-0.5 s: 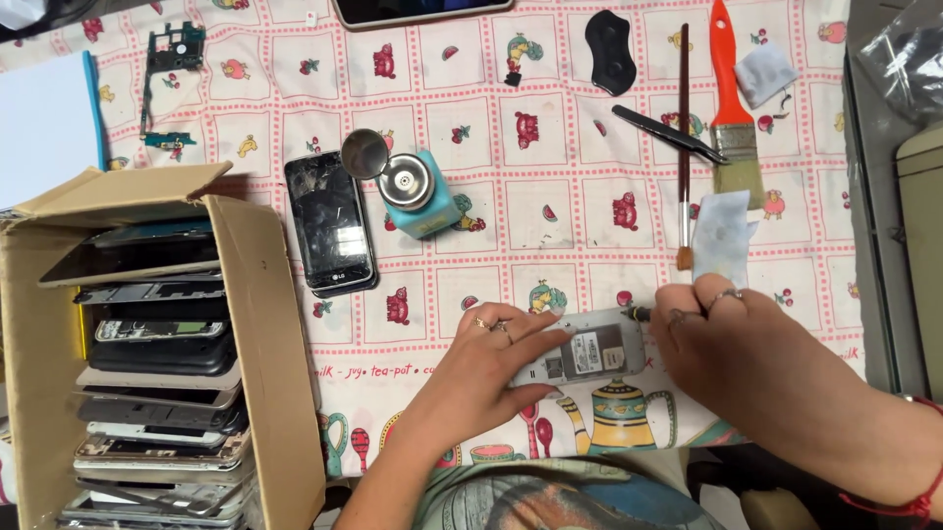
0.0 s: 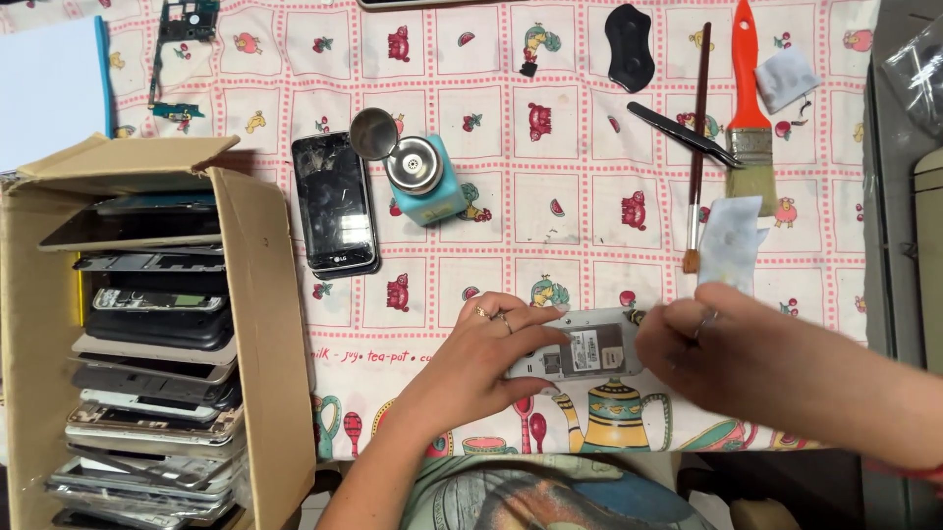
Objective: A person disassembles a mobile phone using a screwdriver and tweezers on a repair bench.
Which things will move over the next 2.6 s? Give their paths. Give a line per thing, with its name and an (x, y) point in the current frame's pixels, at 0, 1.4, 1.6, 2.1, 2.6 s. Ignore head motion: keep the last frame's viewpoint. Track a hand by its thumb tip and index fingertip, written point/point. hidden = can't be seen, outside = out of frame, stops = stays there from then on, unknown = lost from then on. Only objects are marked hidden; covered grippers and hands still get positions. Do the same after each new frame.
right hand: (732, 350)/(719, 350) (697, 322)/(681, 307) (689, 336)/(669, 326) (709, 313)/(686, 277) (641, 341)/(655, 261)

